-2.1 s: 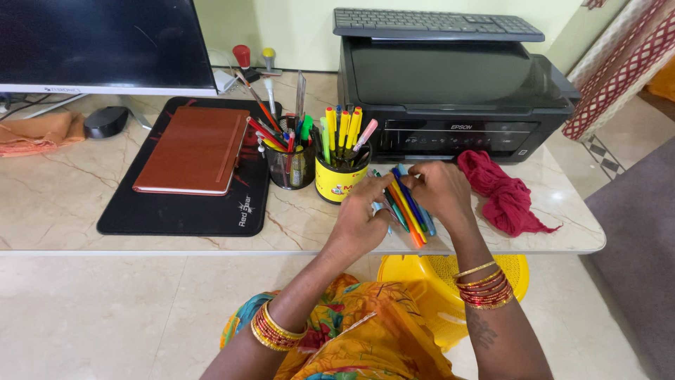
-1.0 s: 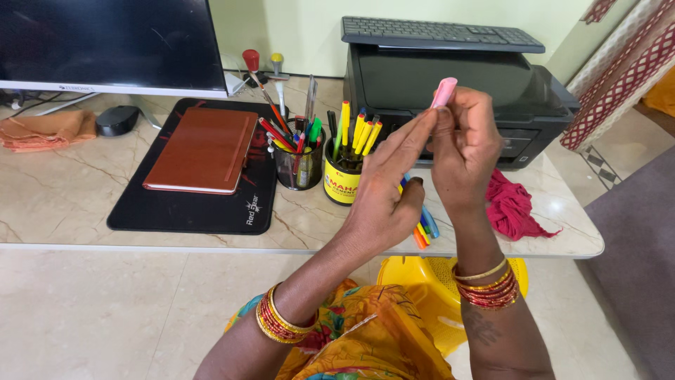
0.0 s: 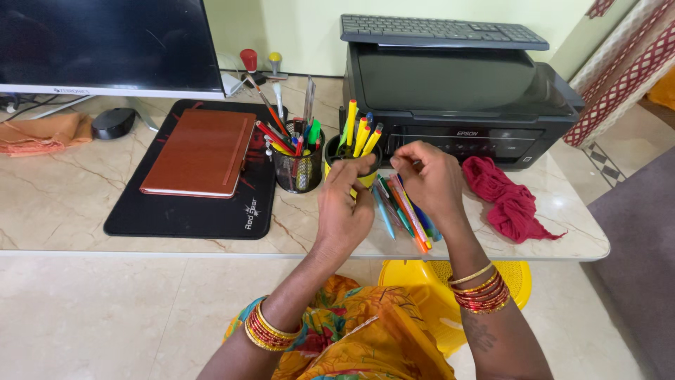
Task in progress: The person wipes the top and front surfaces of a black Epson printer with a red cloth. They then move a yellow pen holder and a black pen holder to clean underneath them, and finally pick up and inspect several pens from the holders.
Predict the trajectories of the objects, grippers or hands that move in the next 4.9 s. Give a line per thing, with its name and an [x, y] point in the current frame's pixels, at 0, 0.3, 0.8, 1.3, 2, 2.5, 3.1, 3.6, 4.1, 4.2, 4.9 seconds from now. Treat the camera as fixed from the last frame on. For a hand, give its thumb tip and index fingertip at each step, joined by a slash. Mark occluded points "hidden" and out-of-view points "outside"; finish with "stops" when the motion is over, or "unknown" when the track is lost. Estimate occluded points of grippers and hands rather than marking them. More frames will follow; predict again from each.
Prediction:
yellow pen with red tip: [370, 142] [363, 144] [406, 122] [406, 209] [399, 216] stops
slim grey-black pen: hidden hidden hidden hidden hidden hidden [360, 133] [402, 193] [399, 207] [399, 210] [395, 232]
left hand: [358, 191]/[370, 159] [353, 189]/[353, 147] [382, 190]/[396, 124] [378, 209]/[382, 169] [343, 185]/[350, 148] [348, 185]/[352, 150] [355, 178]/[359, 124] [373, 201]/[379, 154] [357, 198]/[367, 165] [352, 194]/[362, 164] [349, 184]/[353, 148]
right hand: [395, 161]/[398, 159] [367, 155]/[376, 151] [407, 125]/[414, 121] [395, 182]/[399, 173] [393, 164]/[394, 154] [366, 160]/[368, 148] [369, 140]/[372, 129] [400, 181]/[404, 166] [385, 198]/[386, 188] [383, 197]/[387, 187] [368, 159]/[368, 148]

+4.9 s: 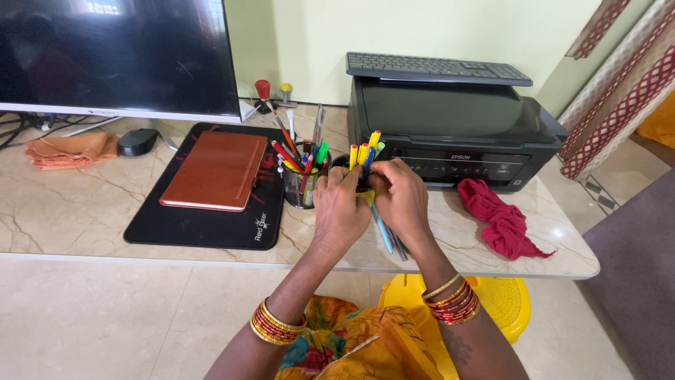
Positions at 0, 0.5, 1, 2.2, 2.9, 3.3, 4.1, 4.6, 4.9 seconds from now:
blue pen: [368, 161] [372, 151] [401, 148] hidden hidden [406, 200] hidden hidden hidden
black pen: hidden hidden hidden [371, 164] [380, 144] [411, 156] [397, 230] stops
left hand: [355, 199]/[359, 167] [357, 201]/[362, 160] [374, 205]/[394, 151] [354, 202]/[361, 174] [367, 195]/[375, 143] [387, 212]/[400, 151] [351, 210]/[365, 179] [342, 197]/[345, 165] [348, 197]/[349, 162]
right hand: [372, 177]/[372, 167] [377, 172]/[376, 153] [395, 169]/[407, 138] [392, 191]/[390, 171] [385, 175]/[389, 140] [411, 186]/[422, 147] [395, 210]/[397, 193] [380, 192]/[374, 166] [366, 187]/[367, 162]

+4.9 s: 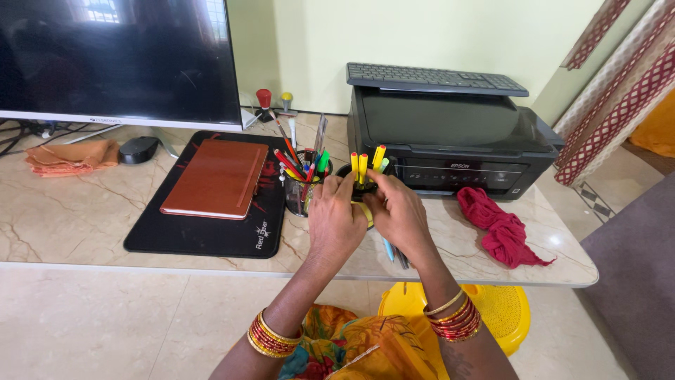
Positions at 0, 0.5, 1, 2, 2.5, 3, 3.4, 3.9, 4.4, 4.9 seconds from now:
yellow pen with red tip: [378, 159] [374, 160] [380, 146] [393, 234] [402, 247] stops
yellow pen with red tip: [354, 166] [354, 166] [354, 166] [354, 166] [354, 166] [357, 155] [450, 159] [416, 210] [425, 237] [425, 237]
left hand: [350, 207]/[351, 173] [351, 208]/[353, 172] [367, 202]/[372, 146] [349, 216]/[362, 180] [339, 192]/[342, 152] [347, 194]/[354, 143] [408, 221]/[426, 153] [382, 222]/[391, 177] [356, 201]/[366, 168] [363, 199]/[374, 164]
right hand: [368, 197]/[368, 172] [363, 191]/[364, 169] [386, 174]/[391, 143] [383, 232]/[391, 218] [368, 202]/[369, 175] [371, 196]/[362, 143] [440, 199]/[434, 166] [407, 213]/[404, 200] [405, 201]/[401, 184] [389, 190]/[383, 168]

